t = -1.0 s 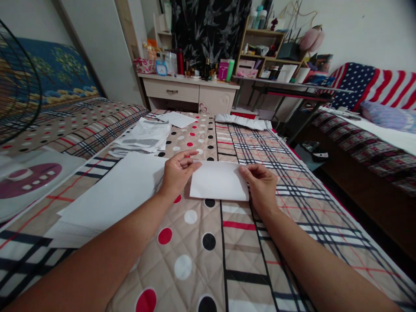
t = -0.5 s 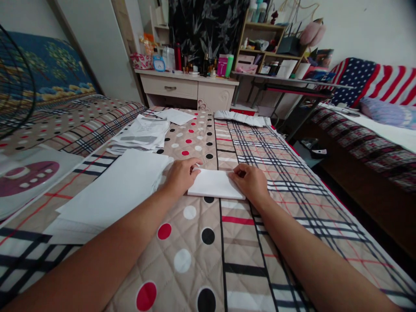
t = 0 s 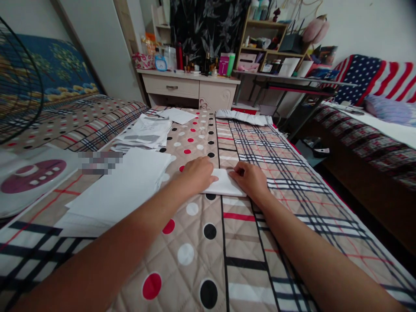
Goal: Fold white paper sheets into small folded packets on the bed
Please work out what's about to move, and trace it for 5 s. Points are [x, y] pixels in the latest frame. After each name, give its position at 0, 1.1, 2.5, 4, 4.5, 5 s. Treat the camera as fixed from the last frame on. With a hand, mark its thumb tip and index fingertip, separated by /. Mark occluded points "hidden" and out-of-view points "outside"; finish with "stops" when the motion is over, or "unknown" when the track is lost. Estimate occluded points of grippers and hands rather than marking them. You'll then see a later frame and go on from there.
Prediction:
stack of large white paper sheets: [117, 189] [117, 189] [117, 189] [123, 189] [102, 192] [73, 196]
right hand: [232, 172]/[235, 174] [194, 176]/[202, 158] [177, 191]/[191, 166] [232, 185]/[231, 169] stops

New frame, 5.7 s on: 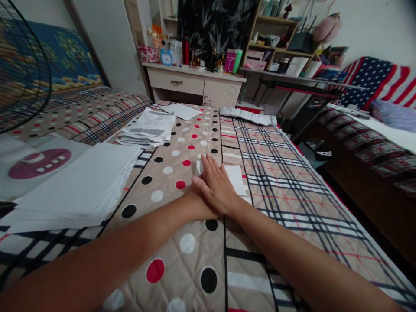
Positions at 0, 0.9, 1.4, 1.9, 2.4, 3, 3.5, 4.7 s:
folded white paper sheet: [229, 179] [215, 179] [214, 162] [210, 163] [213, 164] [213, 168] [212, 168] [206, 174]
right hand: [191, 180]/[201, 157] [232, 194]/[227, 178] [231, 147]/[229, 153] [223, 159]/[225, 151] [230, 158]/[232, 153] [221, 184]/[218, 156] [222, 181]/[218, 159] [219, 172]/[224, 170]

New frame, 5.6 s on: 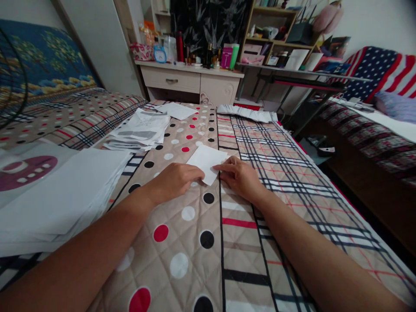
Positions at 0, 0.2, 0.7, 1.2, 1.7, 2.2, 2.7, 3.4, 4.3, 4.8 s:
left hand: [192, 178]/[204, 180] [193, 181]/[205, 185] [204, 185]/[207, 186] [205, 176]/[201, 178] [205, 174]/[200, 177] [206, 178]/[201, 174] [206, 179]/[201, 174] [206, 179]/[201, 174] [204, 174]/[190, 183] [202, 177]/[188, 185]
right hand: [222, 175]/[214, 168] [221, 178]/[213, 175] [218, 182]/[216, 179] [216, 178]/[221, 183] [216, 178]/[219, 181] [226, 186]/[226, 185] [226, 179]/[227, 181] [218, 180]/[219, 180] [216, 178]/[218, 182] [215, 178]/[218, 182]

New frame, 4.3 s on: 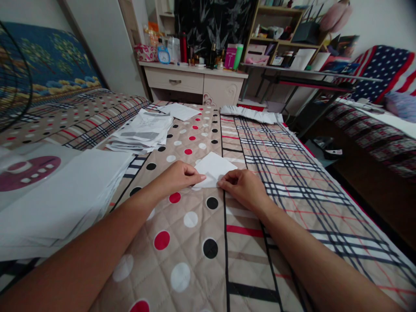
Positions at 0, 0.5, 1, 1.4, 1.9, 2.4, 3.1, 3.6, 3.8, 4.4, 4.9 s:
folded white paper sheet: [213, 170] [213, 170] [213, 170] [212, 170] [212, 170] [213, 170] [216, 175] [221, 186] [214, 186] [214, 185] [227, 200]
left hand: [207, 178]/[192, 187] [205, 180]/[191, 188] [204, 181]/[194, 187] [204, 182]/[194, 187] [204, 183]/[192, 187] [201, 185]/[202, 177] [202, 185]/[202, 182] [201, 190]/[197, 182] [197, 192]/[195, 185] [197, 183]/[197, 185] [200, 182]/[202, 178]
right hand: [220, 182]/[222, 186] [218, 181]/[222, 186] [218, 182]/[222, 186] [218, 182]/[223, 186] [217, 183]/[222, 187] [222, 185]/[226, 183] [234, 173]/[234, 169] [246, 164]/[246, 167] [218, 183]/[214, 182] [221, 193]/[219, 191] [231, 185]/[233, 184]

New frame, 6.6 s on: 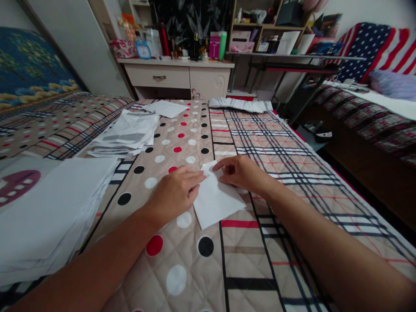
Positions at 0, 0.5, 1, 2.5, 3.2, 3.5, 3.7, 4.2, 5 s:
folded white paper sheet: [216, 196] [209, 196] [210, 196] [211, 195] [209, 197] [209, 197] [209, 196] [211, 184] [218, 170]
left hand: [196, 184]/[209, 177] [195, 177]/[206, 170] [194, 182]/[204, 177] [195, 184]/[205, 178] [194, 198]/[198, 193] [195, 197]/[198, 196] [190, 195]/[198, 193] [184, 182]/[202, 186] [197, 184]/[211, 180]
right hand: [222, 179]/[216, 173] [209, 173]/[215, 169] [211, 173]/[212, 168] [222, 167]/[211, 163] [207, 180]/[198, 171] [207, 180]/[198, 171] [209, 182]/[205, 176] [216, 212]/[212, 211] [234, 180]/[233, 169]

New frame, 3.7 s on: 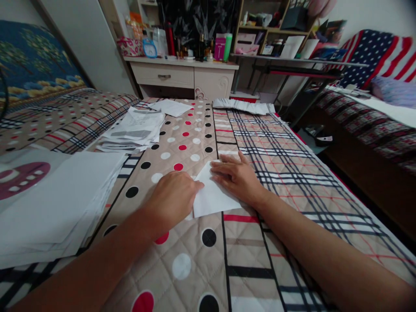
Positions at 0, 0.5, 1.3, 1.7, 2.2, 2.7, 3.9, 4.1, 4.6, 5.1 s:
folded white paper sheet: [213, 192] [214, 180] [221, 168] [221, 168] [221, 178] [222, 179] [216, 205] [215, 204] [213, 200] [217, 200]
left hand: [195, 190]/[202, 189] [188, 178]/[206, 183] [201, 180]/[214, 177] [206, 181]/[213, 177] [211, 186]/[216, 182] [209, 187]/[215, 187] [208, 174]/[209, 169] [206, 191]/[205, 171] [205, 185]/[208, 178] [211, 195]/[214, 195]
right hand: [213, 179]/[209, 173] [219, 206]/[215, 206] [237, 178]/[236, 168] [245, 179]/[235, 174] [227, 196]/[231, 199] [231, 186]/[232, 188] [240, 185]/[231, 176] [241, 187]/[234, 182] [233, 187]/[227, 187] [232, 189]/[224, 188]

